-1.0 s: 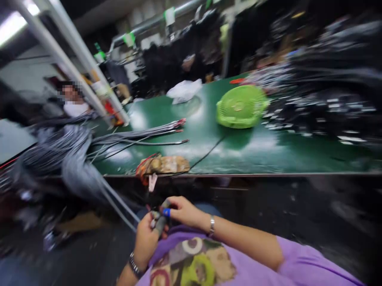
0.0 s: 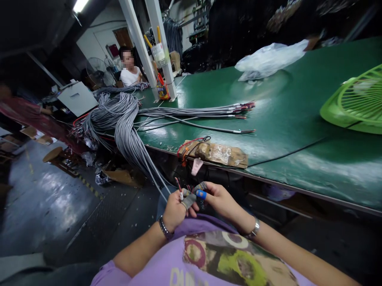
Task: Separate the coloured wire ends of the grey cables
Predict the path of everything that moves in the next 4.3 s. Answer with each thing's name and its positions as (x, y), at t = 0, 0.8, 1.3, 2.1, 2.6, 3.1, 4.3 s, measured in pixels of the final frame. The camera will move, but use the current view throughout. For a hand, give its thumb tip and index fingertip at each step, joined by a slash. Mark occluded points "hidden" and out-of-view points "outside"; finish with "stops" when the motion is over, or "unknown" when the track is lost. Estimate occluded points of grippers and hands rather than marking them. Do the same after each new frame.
grey cable with coloured wire ends: (167, 195) (163, 203) (164, 201) (164, 197) stops

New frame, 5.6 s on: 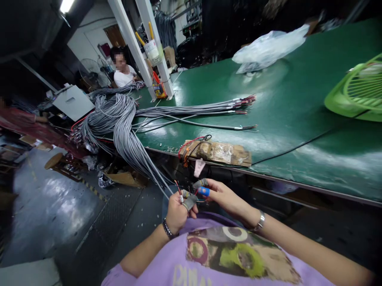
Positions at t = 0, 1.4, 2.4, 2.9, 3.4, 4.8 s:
grey cable with coloured wire ends: (169, 195) (171, 190) (170, 181) (170, 183) stops
left hand: (196, 195)/(192, 202) (196, 192)/(193, 200) (198, 181)/(194, 187) (199, 184)/(195, 190) (196, 185)/(194, 190) (194, 182)/(193, 186)
right hand: (198, 189)/(197, 190) (199, 192)/(201, 194) (203, 161)/(196, 168) (206, 159)/(198, 170) (202, 164)/(197, 171) (204, 161)/(196, 167)

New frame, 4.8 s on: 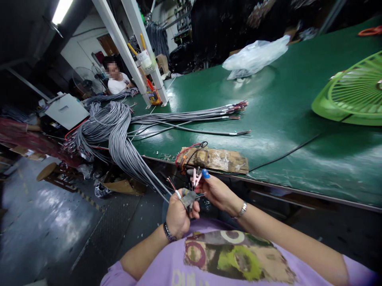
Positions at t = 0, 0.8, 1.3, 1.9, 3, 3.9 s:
left hand: (192, 193)/(192, 197) (193, 195)/(191, 201) (191, 191)/(190, 196) (191, 193)/(190, 198) (191, 193)/(190, 197) (197, 200)/(196, 205)
right hand: (201, 170)/(194, 177) (204, 167)/(192, 175) (202, 172)/(199, 180) (202, 168)/(194, 175) (201, 170)/(195, 176) (203, 194)/(207, 200)

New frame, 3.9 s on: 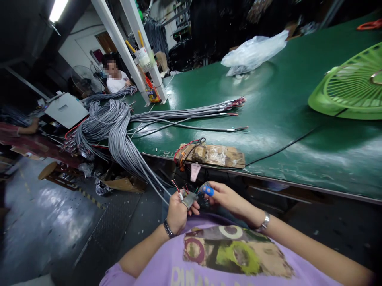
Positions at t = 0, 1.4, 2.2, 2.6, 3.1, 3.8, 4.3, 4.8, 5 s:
left hand: (195, 193)/(194, 199) (192, 195)/(191, 199) (188, 190)/(187, 195) (193, 194)/(191, 200) (191, 187)/(190, 193) (193, 189)/(191, 195) (191, 186)/(191, 190) (189, 189)/(188, 193) (187, 188)/(187, 191)
right hand: (200, 187)/(204, 194) (190, 190)/(193, 194) (194, 190)/(197, 194) (191, 187)/(195, 191) (199, 165)/(191, 174) (199, 164)/(193, 174) (199, 165)/(191, 172) (200, 164)/(192, 172) (198, 167)/(192, 174)

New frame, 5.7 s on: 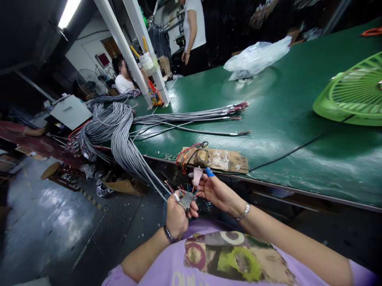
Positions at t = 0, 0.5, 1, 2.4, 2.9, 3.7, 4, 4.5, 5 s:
right hand: (204, 169)/(198, 179) (203, 171)/(197, 179) (201, 170)/(194, 173) (200, 169)/(194, 172) (206, 171)/(198, 177) (198, 186)/(201, 193) (195, 192)/(197, 195) (198, 186)/(201, 194) (202, 169)/(196, 176)

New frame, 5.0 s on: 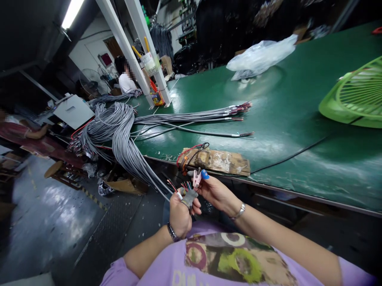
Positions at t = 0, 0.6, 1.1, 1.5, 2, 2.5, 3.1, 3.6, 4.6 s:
grey cable with coloured wire ends: (169, 197) (165, 194) (164, 195) (166, 196) (163, 195) (165, 193) (167, 195) (162, 196) (173, 219)
left hand: (193, 191)/(193, 195) (188, 193)/(186, 196) (189, 191)/(189, 194) (192, 192)/(190, 197) (187, 193)/(184, 197) (189, 188)/(186, 192) (193, 189)/(189, 191) (184, 192)/(180, 196) (205, 221)/(201, 199)
right hand: (202, 171)/(196, 178) (201, 172)/(195, 179) (200, 173)/(198, 178) (201, 173)/(196, 176) (202, 174)/(197, 181) (199, 172)/(197, 180) (201, 171)/(195, 177) (203, 181)/(201, 185) (201, 214)/(200, 211)

